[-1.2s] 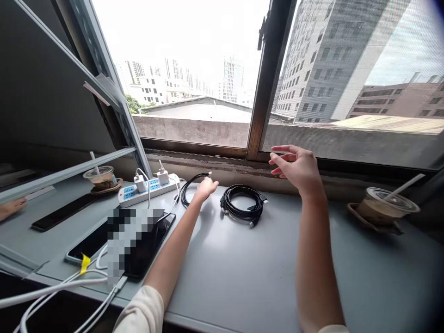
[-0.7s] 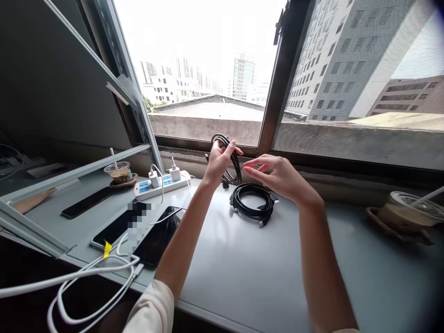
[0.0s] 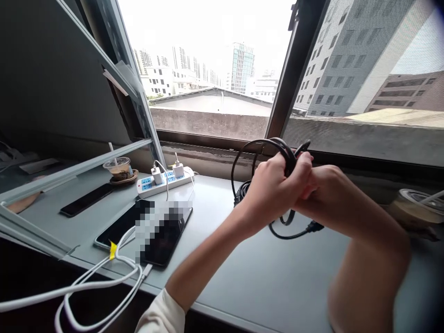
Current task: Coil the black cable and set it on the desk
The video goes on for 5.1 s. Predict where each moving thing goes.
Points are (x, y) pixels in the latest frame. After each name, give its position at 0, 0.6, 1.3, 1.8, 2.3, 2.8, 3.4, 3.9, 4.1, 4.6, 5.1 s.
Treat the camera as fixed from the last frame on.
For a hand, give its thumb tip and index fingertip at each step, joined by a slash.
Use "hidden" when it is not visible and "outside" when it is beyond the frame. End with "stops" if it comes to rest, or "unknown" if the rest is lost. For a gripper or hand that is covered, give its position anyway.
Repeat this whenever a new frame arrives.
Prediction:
black HDMI cable: (276, 183) (272, 168) (345, 80) (324, 151) (304, 144) (354, 118) (290, 181) (326, 175) (321, 162) (292, 129) (380, 139)
left hand: (308, 155)/(313, 164) (285, 137)/(299, 142) (187, 97)/(210, 116) (209, 94)/(218, 149) (237, 98)/(235, 170) (208, 107)/(231, 164) (288, 137)/(276, 187) (294, 162)/(302, 127) (271, 139)/(273, 154) (243, 125)/(238, 156) (294, 172)/(292, 208)
right hand: (276, 193)/(300, 208) (281, 152)/(255, 163) outside (407, 123)/(371, 119) (298, 158)/(285, 132) (377, 114)/(372, 91) (289, 177)/(274, 150) (327, 167)/(303, 142) (351, 157)/(340, 140) (307, 137)/(294, 154) (352, 129)/(335, 163)

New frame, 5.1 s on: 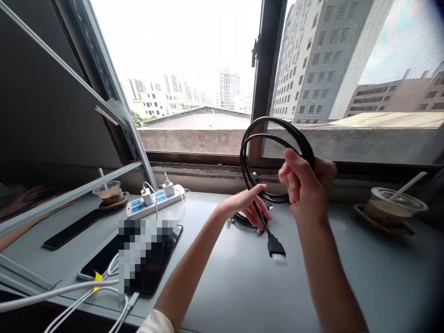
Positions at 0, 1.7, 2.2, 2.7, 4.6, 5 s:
black HDMI cable: (276, 166) (254, 175) (238, 187) (244, 177) (249, 212) (255, 204)
left hand: (268, 184)/(271, 218) (229, 152)/(220, 185) (246, 173)/(241, 188) (231, 156)/(225, 168) (227, 206)/(229, 209) (234, 196)/(237, 198)

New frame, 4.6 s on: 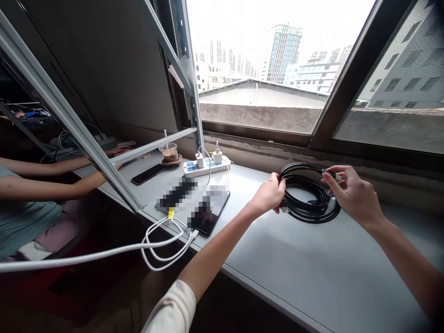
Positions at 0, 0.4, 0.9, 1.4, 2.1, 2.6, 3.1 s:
black HDMI cable: (309, 191) (317, 185) (313, 190) (309, 193) (306, 189) stops
left hand: (286, 179)/(284, 183) (293, 171)/(294, 174) (288, 181)/(287, 180) (286, 188)/(285, 180) (293, 177)/(285, 171) unknown
right hand: (323, 174)/(328, 171) (331, 174)/(329, 170) (327, 181)/(329, 175) (322, 185)/(325, 180) (324, 182)/(320, 178) (280, 223)/(274, 221) (264, 227)/(259, 227)

